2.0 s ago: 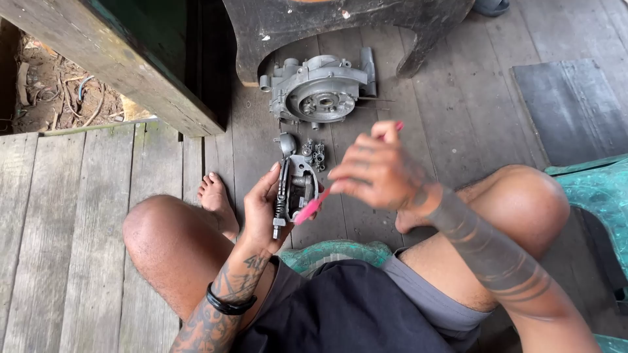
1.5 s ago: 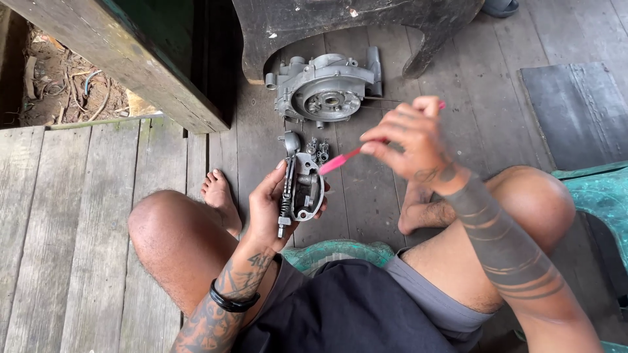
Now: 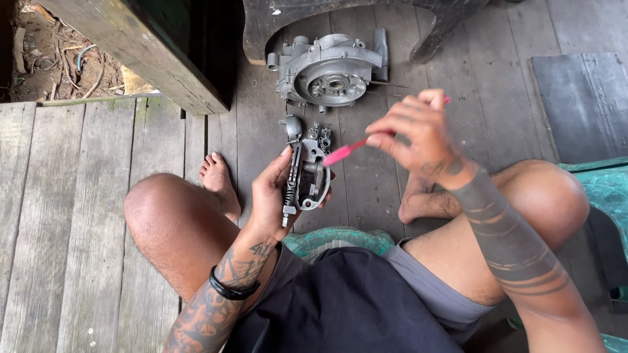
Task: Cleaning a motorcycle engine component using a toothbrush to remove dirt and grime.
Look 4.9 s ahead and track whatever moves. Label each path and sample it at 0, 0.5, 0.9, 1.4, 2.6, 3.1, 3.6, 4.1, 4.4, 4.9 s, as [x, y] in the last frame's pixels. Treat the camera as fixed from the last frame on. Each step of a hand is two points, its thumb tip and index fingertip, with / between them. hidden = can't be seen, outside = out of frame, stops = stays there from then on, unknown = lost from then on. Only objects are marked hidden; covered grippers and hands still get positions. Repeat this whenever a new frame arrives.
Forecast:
pink toothbrush: [361, 143] [358, 155] [357, 170] [348, 171] [355, 137] [353, 152] [341, 175] [361, 141] [349, 161] [360, 142]
small metal engine housing with spring rod: [307, 178] [299, 182] [295, 183] [297, 180] [301, 170] [305, 173] stops
left hand: [279, 145]/[316, 161] [272, 150]/[308, 165] [280, 155]/[280, 152] [275, 157]/[262, 158] [285, 140]/[312, 153] [286, 144]/[315, 159] stops
right hand: [365, 136]/[370, 134] [360, 148]/[366, 144] [358, 167]/[366, 162] [351, 165]/[358, 157] [354, 134]/[359, 132] [350, 149]/[356, 145] [342, 167]/[347, 166] [364, 135]/[369, 134] [351, 151]/[358, 149] [365, 135]/[370, 133]

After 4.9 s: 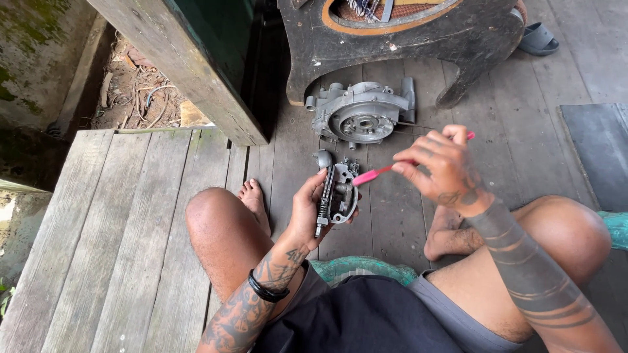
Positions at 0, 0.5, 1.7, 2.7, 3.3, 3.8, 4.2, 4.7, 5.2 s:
pink toothbrush: [389, 169] [370, 199] [364, 209] [389, 173] [366, 206] [385, 174] [386, 170] [381, 180] [366, 204]
right hand: [393, 163]/[398, 161] [371, 191]/[378, 190] [364, 202]/[371, 199] [392, 168]/[397, 168] [366, 199]/[374, 196] [388, 168]/[393, 168] [389, 165]/[394, 165] [384, 174]/[391, 173] [368, 198]/[374, 196]

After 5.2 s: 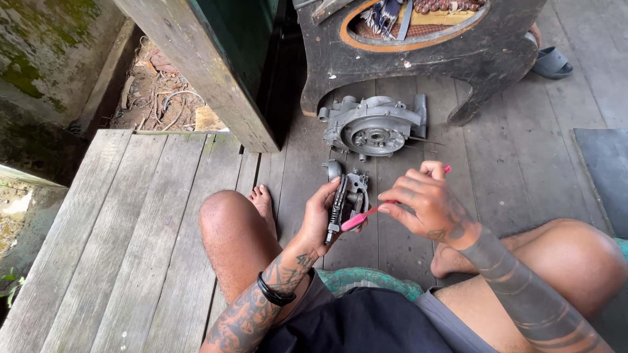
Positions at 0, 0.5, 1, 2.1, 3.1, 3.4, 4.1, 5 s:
pink toothbrush: [376, 209] [379, 203] [395, 185] [388, 191] [375, 207] [391, 187] [384, 190] [380, 196]
left hand: [333, 175]/[356, 194] [333, 175]/[356, 194] [333, 174]/[357, 193] [333, 173]/[355, 192] [332, 174]/[353, 193] [328, 175]/[352, 193] [321, 177]/[347, 195] [320, 175]/[344, 194]
right hand: [378, 203]/[383, 202] [382, 195]/[388, 195] [399, 179]/[403, 180] [390, 185]/[396, 184] [377, 200]/[385, 200] [394, 181]/[402, 180] [390, 183]/[399, 181] [384, 190]/[394, 186]

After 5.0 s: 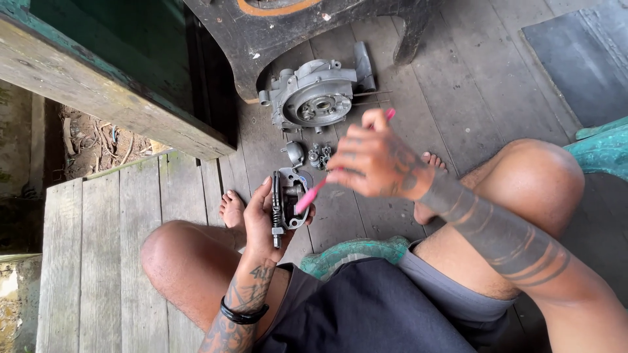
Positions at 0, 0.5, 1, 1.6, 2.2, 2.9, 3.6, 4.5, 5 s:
pink toothbrush: [324, 182] [325, 183] [329, 168] [329, 174] [325, 192] [335, 175] [332, 172] [334, 167] [331, 176]
right hand: [324, 175]/[336, 167] [324, 177]/[336, 171] [330, 160]/[340, 156] [329, 167]/[339, 163] [322, 184]/[335, 181] [335, 167]/[346, 163] [333, 164]/[342, 159] [335, 159]/[345, 154] [332, 168]/[342, 163]

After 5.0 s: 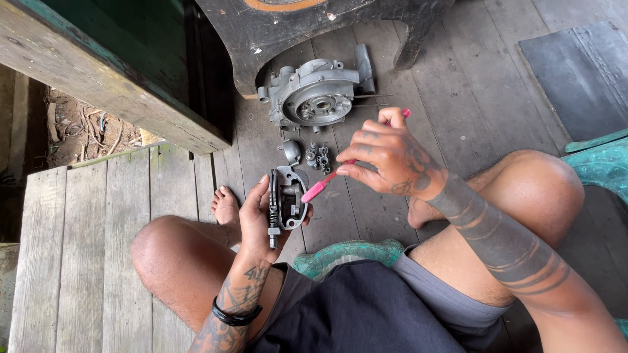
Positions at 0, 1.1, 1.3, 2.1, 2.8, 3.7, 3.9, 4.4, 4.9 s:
pink toothbrush: [334, 175] [340, 161] [337, 169] [335, 164] [332, 173] [335, 168] stops
right hand: [335, 166]/[345, 163] [341, 152]/[351, 149] [339, 160]/[348, 157] [336, 155]/[345, 153] [333, 165]/[343, 161] stops

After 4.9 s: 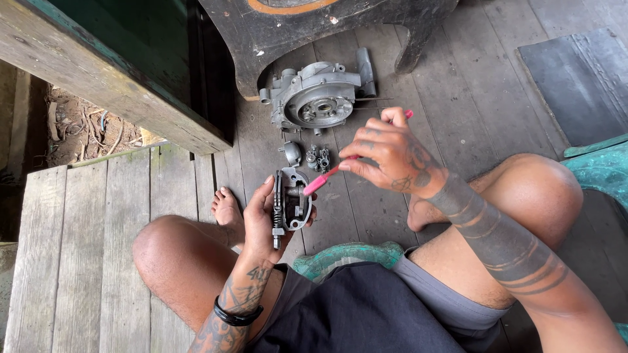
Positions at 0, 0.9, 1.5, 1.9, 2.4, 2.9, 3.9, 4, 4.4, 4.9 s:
pink toothbrush: [337, 169] [336, 175] [347, 153] [351, 150] [347, 172] [347, 166] [343, 172] [348, 159] [349, 158] [343, 171]
left hand: [264, 175]/[301, 188] [266, 174]/[300, 187] [275, 171]/[309, 181] [277, 171]/[311, 183] [278, 171]/[309, 184] [278, 171]/[311, 184] [275, 172]/[310, 184] stops
right hand: [336, 162]/[344, 158] [337, 169]/[345, 165] [349, 146]/[353, 145] [352, 144]/[356, 142] [348, 164]/[351, 160] [349, 158]/[354, 154] [345, 163]/[350, 161] [350, 153]/[354, 149] [351, 152]/[354, 147] [345, 164]/[350, 160]

